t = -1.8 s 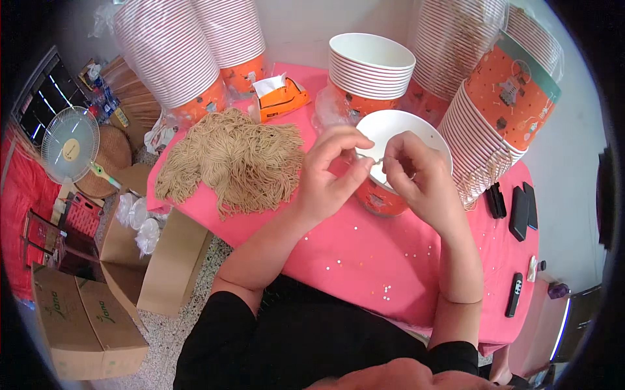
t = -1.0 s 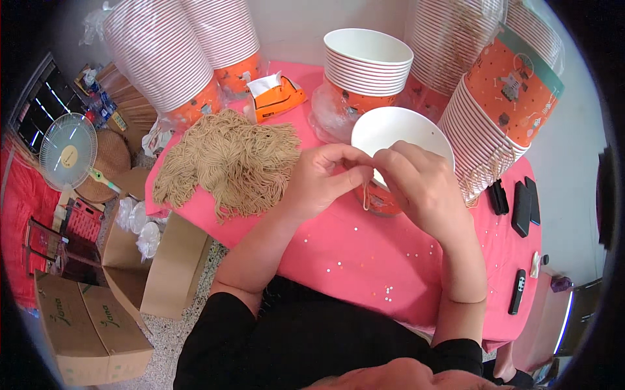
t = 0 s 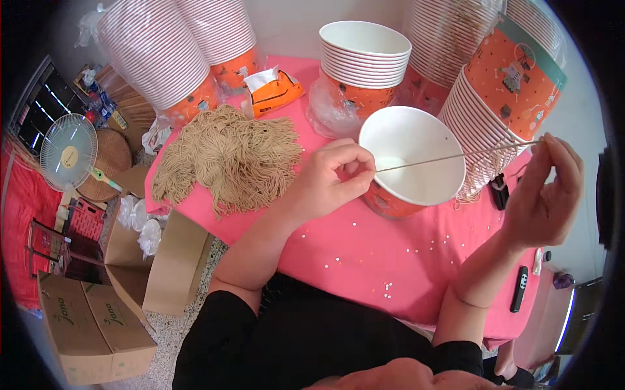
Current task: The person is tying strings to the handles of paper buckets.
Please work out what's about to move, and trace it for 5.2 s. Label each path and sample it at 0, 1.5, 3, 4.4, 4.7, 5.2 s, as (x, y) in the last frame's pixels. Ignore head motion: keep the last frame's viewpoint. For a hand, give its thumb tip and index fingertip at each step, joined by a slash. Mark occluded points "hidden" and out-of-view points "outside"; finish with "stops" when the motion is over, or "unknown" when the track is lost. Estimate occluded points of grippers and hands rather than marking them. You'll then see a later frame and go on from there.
orange paper bucket with white interior: (410, 163) (403, 167) (383, 136) (400, 155) stops
piece of tan twine: (444, 158) (412, 149) (391, 139) (401, 161) stops
left hand: (364, 180)/(367, 171) (367, 199)/(380, 203) (362, 202)/(370, 199) (351, 219)/(359, 221) (348, 222)/(360, 221) (349, 224)/(362, 222)
right hand: (539, 132)/(551, 129) (464, 112)/(456, 97) (428, 173)/(425, 172) (396, 217)/(403, 214) (396, 217)/(395, 213) (391, 221)/(399, 219)

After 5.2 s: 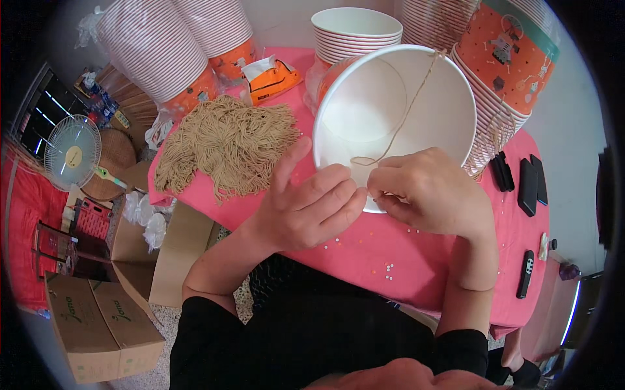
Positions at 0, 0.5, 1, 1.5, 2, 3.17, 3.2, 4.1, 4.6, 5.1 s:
orange paper bucket with white interior: (394, 129) (388, 126) (385, 126) (370, 141) stops
piece of tan twine: (394, 136) (376, 125) (383, 131) (318, 151) (319, 161) (355, 144) (357, 145) (359, 139) (361, 150) (369, 134)
left hand: (345, 200)/(357, 197) (337, 164)/(337, 148) (351, 168)/(346, 162) (270, 129)/(277, 129) (230, 108)/(235, 105) (344, 141)/(346, 140) (347, 146)/(349, 144) (343, 148)/(345, 151) (346, 157)/(349, 154) (338, 154)/(339, 154)
right hand: (387, 196)/(395, 193) (377, 189)/(370, 178) (368, 171)/(361, 163) (382, 152)/(367, 141) (365, 161)/(352, 156) (372, 139)/(361, 125) (372, 139)/(361, 125) (382, 131)/(385, 127) (381, 150)/(381, 147) (411, 125)/(415, 119)

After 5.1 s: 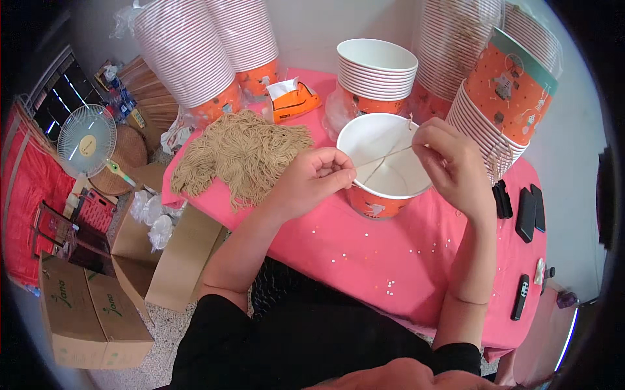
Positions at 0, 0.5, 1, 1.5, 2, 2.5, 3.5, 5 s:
piece of tan twine: (383, 159) (374, 174) (372, 177) (367, 175) (368, 175) (359, 175) (365, 169) (366, 167)
left hand: (353, 175)/(354, 175) (366, 175)/(368, 174) (367, 185)/(366, 181) (358, 182)/(358, 174) (361, 180)/(362, 174) (352, 168)/(351, 165) (351, 170)/(359, 168) (354, 152)/(351, 151)
right hand: (420, 153)/(423, 148) (388, 179)/(387, 174) (380, 179)/(385, 174) (376, 175)/(375, 175) (374, 174)/(379, 180) (370, 179)/(375, 175) (377, 170)/(380, 166) (377, 172)/(378, 170)

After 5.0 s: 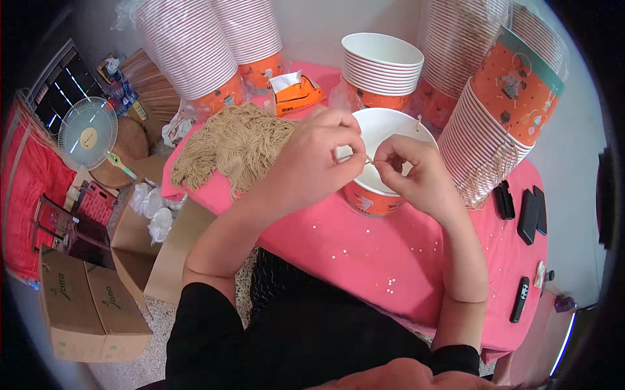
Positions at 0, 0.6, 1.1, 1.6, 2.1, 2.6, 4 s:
orange paper bucket with white interior: (385, 162) (385, 163) (382, 160) (386, 158) (389, 161) (393, 189) (398, 185)
piece of tan twine: (369, 162) (368, 161) (374, 158) (376, 155) (380, 161) (386, 157) (411, 129)
left hand: (358, 146)/(354, 145) (357, 160)/(359, 157) (359, 163)/(357, 157) (361, 160)/(360, 155) (367, 167)/(363, 160) (365, 172)/(370, 156) (342, 161)/(343, 155)
right hand: (381, 168)/(382, 166) (383, 168)/(384, 165) (386, 166)/(391, 163) (394, 162)/(398, 156) (395, 165)/(402, 158) (409, 157)/(414, 155) (461, 114)/(464, 109)

